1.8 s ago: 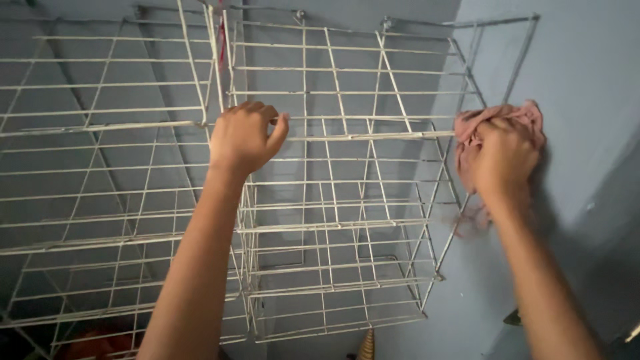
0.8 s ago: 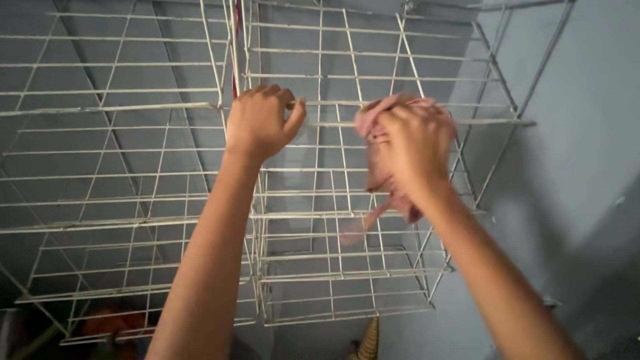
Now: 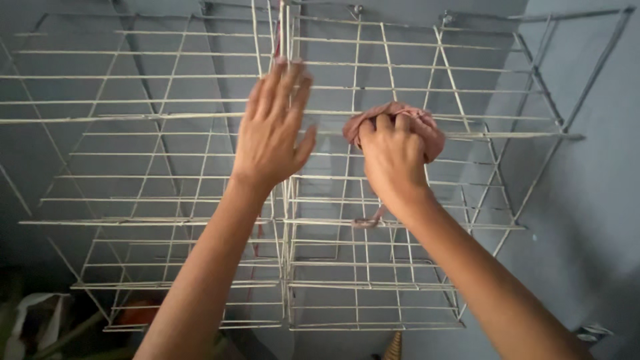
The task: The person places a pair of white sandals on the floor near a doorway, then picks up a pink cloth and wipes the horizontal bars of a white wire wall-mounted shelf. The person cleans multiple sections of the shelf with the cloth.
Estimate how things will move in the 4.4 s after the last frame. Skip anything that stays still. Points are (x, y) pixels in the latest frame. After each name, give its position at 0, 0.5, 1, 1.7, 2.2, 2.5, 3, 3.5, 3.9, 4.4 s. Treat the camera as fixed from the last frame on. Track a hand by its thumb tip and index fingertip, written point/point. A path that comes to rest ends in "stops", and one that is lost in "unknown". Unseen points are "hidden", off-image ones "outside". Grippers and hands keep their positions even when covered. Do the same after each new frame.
pink cloth: (396, 130) (314, 126) (345, 156) (304, 130) (356, 151) (365, 146) (365, 150) (476, 111) (497, 136) (489, 127)
left hand: (312, 124)/(303, 74) (240, 148)/(231, 92) (226, 140)/(230, 111) (223, 138)/(231, 114) (219, 140)/(225, 116) (218, 141)/(226, 117) (214, 154)/(217, 122) (318, 142)/(310, 127) (321, 124)/(303, 148) (318, 128)/(296, 152)
right hand: (372, 143)/(373, 130) (301, 133)/(301, 125) (327, 133)/(323, 132) (276, 135)/(280, 128) (339, 134)/(323, 139) (344, 141)/(341, 137) (339, 154)/(337, 146) (472, 90)/(479, 78) (478, 122)/(479, 101) (474, 120)/(499, 100)

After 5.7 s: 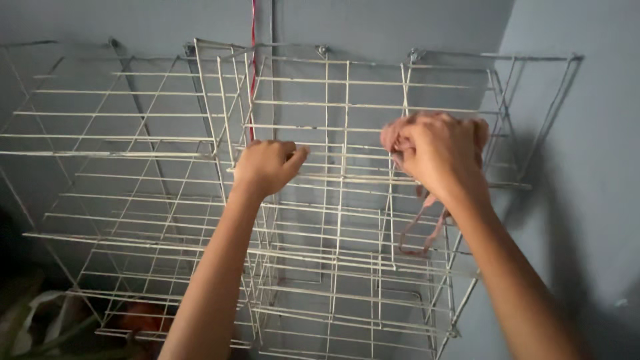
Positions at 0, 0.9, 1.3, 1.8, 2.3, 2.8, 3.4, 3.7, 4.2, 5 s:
pink cloth: (432, 146) (359, 157) (365, 161) (366, 157) (317, 151) (331, 142) (335, 152) (319, 146) (292, 141) (349, 101)
left hand: (304, 147)/(294, 161) (301, 151)/(290, 161) (301, 154)/(293, 161) (299, 151)/(293, 157) (289, 150)/(284, 163) (291, 122)/(274, 98) (331, 141)/(326, 110) (302, 133)/(305, 114) (267, 121)/(271, 120) (350, 95)/(351, 65)
right hand: (405, 134)/(405, 140) (354, 133)/(356, 121) (356, 141)/(365, 129) (373, 131)/(376, 120) (298, 123)/(302, 103) (393, 146)/(394, 120) (395, 149)/(395, 129) (399, 146)/(400, 129) (402, 146)/(403, 130) (397, 146)/(400, 129)

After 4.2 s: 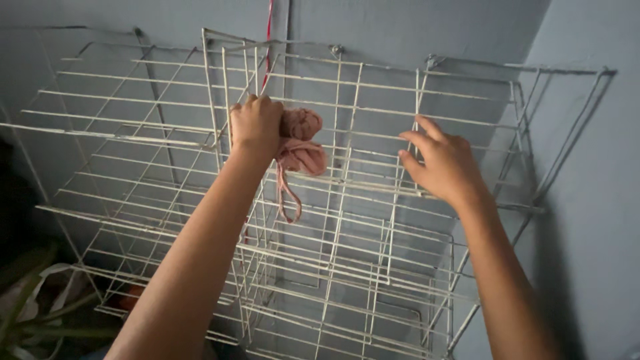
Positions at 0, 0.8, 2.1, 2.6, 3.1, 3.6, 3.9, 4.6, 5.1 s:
pink cloth: (294, 140) (348, 102) (298, 113) (316, 117) (312, 116) (287, 119) (288, 118) (328, 126) (285, 124)
left hand: (270, 119)/(274, 118) (351, 96)/(352, 66) (288, 93)/(286, 89) (322, 110)/(324, 89) (307, 109)/(318, 84) (282, 99)/(287, 84) (282, 104)/(288, 85) (330, 111)/(342, 94) (285, 108)/(288, 91)

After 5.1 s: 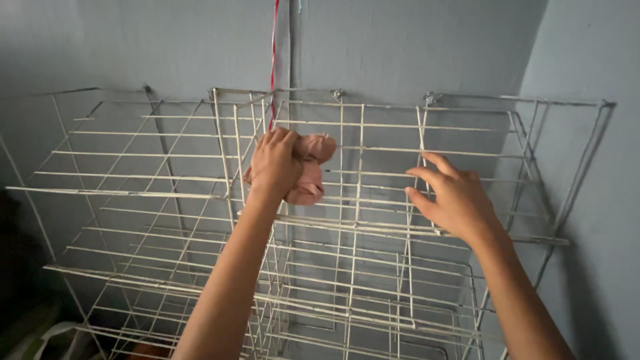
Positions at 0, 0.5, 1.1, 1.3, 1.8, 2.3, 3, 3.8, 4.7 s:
pink cloth: (296, 168) (299, 167) (312, 169) (311, 169) (306, 167) (290, 155) (296, 162) (298, 163) (302, 158)
left hand: (295, 154)/(297, 138) (310, 153)/(312, 136) (339, 158)/(345, 143) (338, 159)/(343, 142) (323, 156)/(330, 142) (295, 145)/(297, 127) (316, 154)/(312, 142) (312, 149)/(315, 135) (326, 151)/(327, 136)

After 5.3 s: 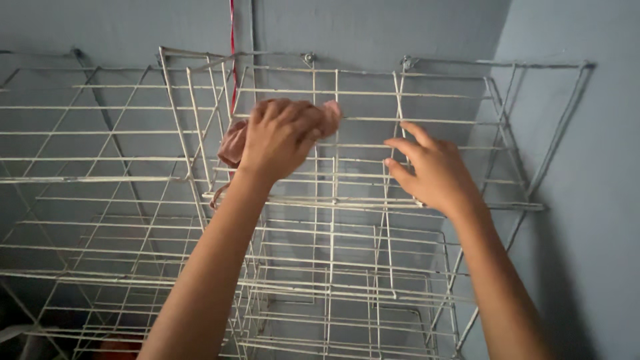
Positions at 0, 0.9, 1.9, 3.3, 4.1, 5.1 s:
pink cloth: (276, 133) (256, 128) (329, 119) (375, 127) (340, 131) (365, 131)
left hand: (311, 133)/(316, 114) (271, 130)/(274, 115) (370, 122)/(380, 116) (362, 101)/(367, 83) (280, 125)/(277, 106) (277, 126)/(277, 110)
right hand: (386, 164)/(388, 144) (390, 162)/(392, 145) (392, 165)/(397, 148) (403, 145)/(414, 109) (325, 131)/(336, 95) (368, 126)/(344, 108)

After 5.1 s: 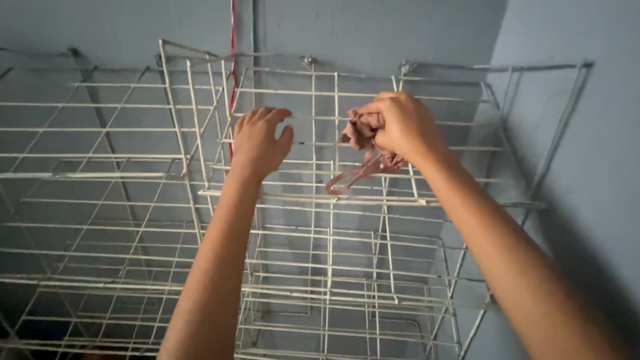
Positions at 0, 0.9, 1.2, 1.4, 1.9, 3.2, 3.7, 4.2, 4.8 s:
pink cloth: (376, 136) (428, 141) (427, 141) (451, 139) (463, 138) (450, 130) (435, 136) (461, 128) (420, 110)
right hand: (379, 131)/(356, 113) (420, 139)/(413, 106) (423, 134)/(416, 106) (438, 124)/(444, 111) (450, 120)/(464, 111) (438, 122)/(441, 105) (433, 132)/(423, 101) (448, 116)/(465, 97) (419, 107)/(405, 80)

